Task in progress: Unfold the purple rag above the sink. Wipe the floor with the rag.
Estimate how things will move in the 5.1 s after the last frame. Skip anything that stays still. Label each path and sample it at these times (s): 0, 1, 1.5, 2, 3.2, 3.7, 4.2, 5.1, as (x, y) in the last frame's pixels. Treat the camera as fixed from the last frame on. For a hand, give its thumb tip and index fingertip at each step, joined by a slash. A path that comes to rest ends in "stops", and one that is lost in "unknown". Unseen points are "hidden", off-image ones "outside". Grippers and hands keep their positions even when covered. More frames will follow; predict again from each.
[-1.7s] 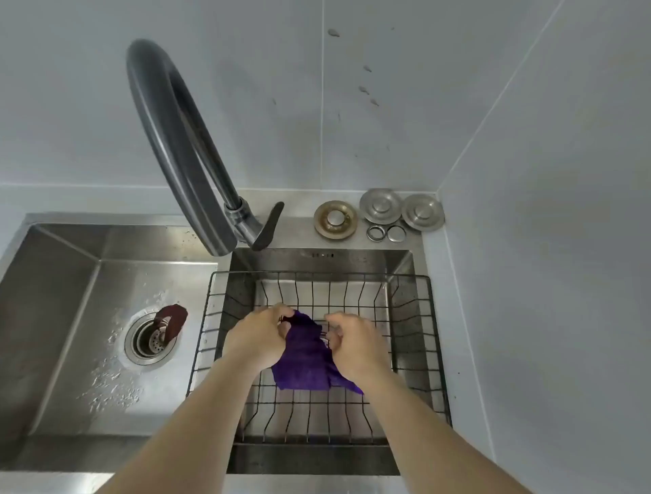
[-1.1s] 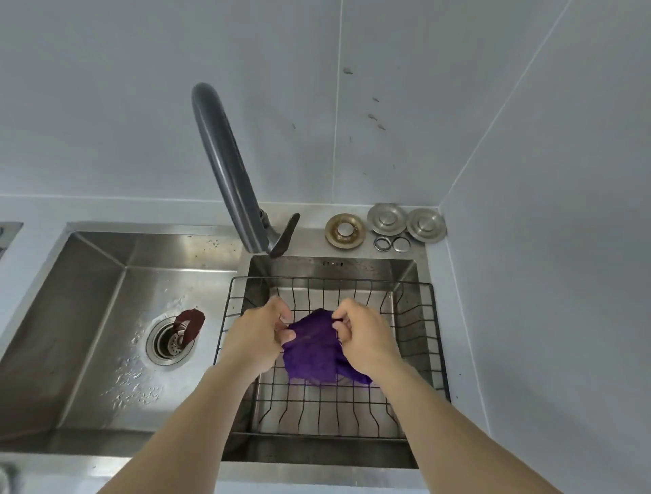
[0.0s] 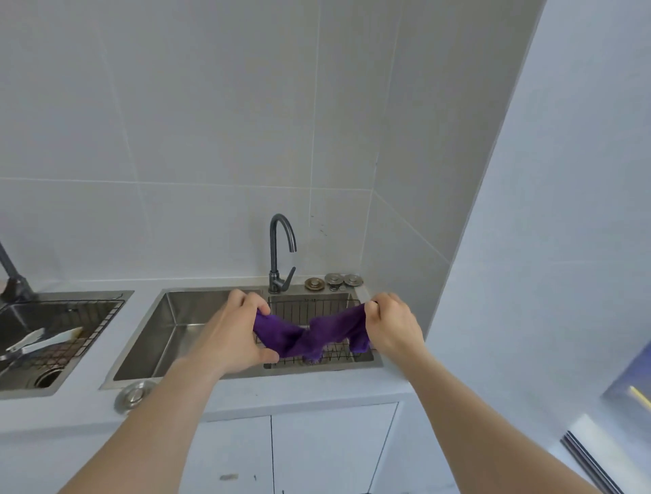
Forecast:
purple rag: (311, 336) (451, 480) outside outside outside outside outside outside
left hand: (280, 359)/(269, 315) (397, 489)/(374, 467) outside outside outside outside outside outside
right hand: (375, 304)/(374, 319) (493, 442)/(498, 446) outside outside outside outside outside outside

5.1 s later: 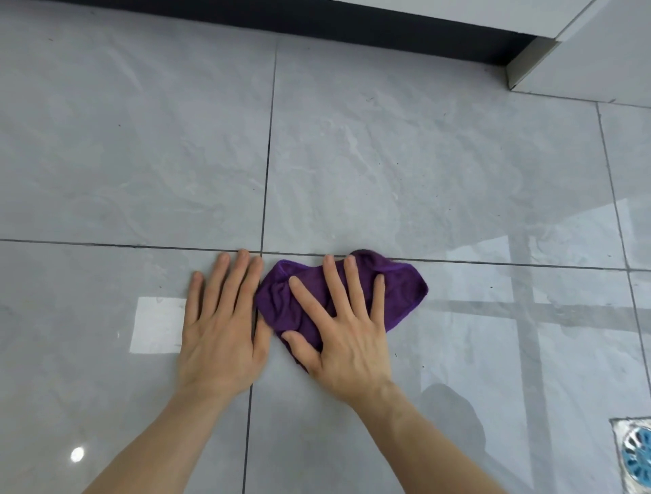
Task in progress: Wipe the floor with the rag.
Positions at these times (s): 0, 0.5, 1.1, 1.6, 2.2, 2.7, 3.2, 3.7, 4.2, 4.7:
purple rag: (338, 300) (379, 235) (388, 343) (363, 355) (396, 337) (395, 339) (509, 308) (361, 277) (334, 365) (401, 359)
left hand: (259, 311)/(249, 260) (264, 307)/(249, 258) (264, 308)/(248, 260) (264, 307)/(247, 259) (282, 298)/(267, 251) (274, 308)/(258, 261) (265, 307)/(249, 259) (264, 306)/(247, 259) (264, 307)/(250, 259) (334, 323)/(323, 270)
right hand: (289, 327)/(298, 279) (344, 243)/(356, 209) (347, 352)/(367, 311) (354, 381)/(352, 345) (390, 311)/(424, 288) (376, 347)/(383, 304) (492, 290)/(539, 275) (341, 284)/(366, 253) (314, 385)/(324, 343) (377, 413)/(413, 321)

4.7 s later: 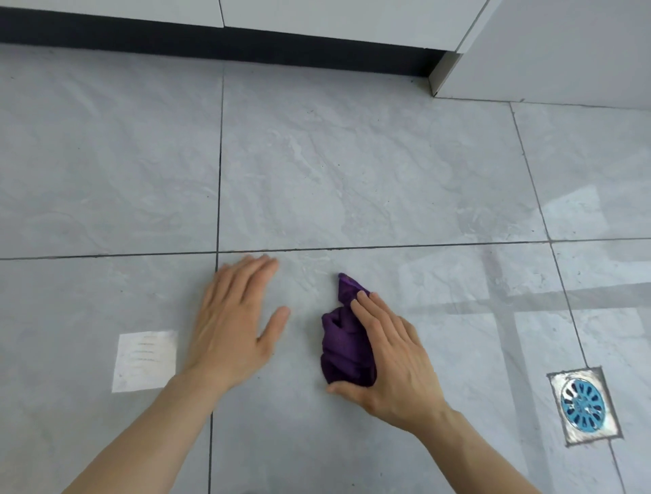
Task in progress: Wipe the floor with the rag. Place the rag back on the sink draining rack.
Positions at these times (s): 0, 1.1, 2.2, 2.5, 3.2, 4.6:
purple rag: (347, 334) (277, 366) hidden hidden hidden hidden
left hand: (282, 306)/(271, 261) (280, 407)/(282, 336) unknown
right hand: (328, 384)/(356, 299) (310, 373)/(287, 350) unknown

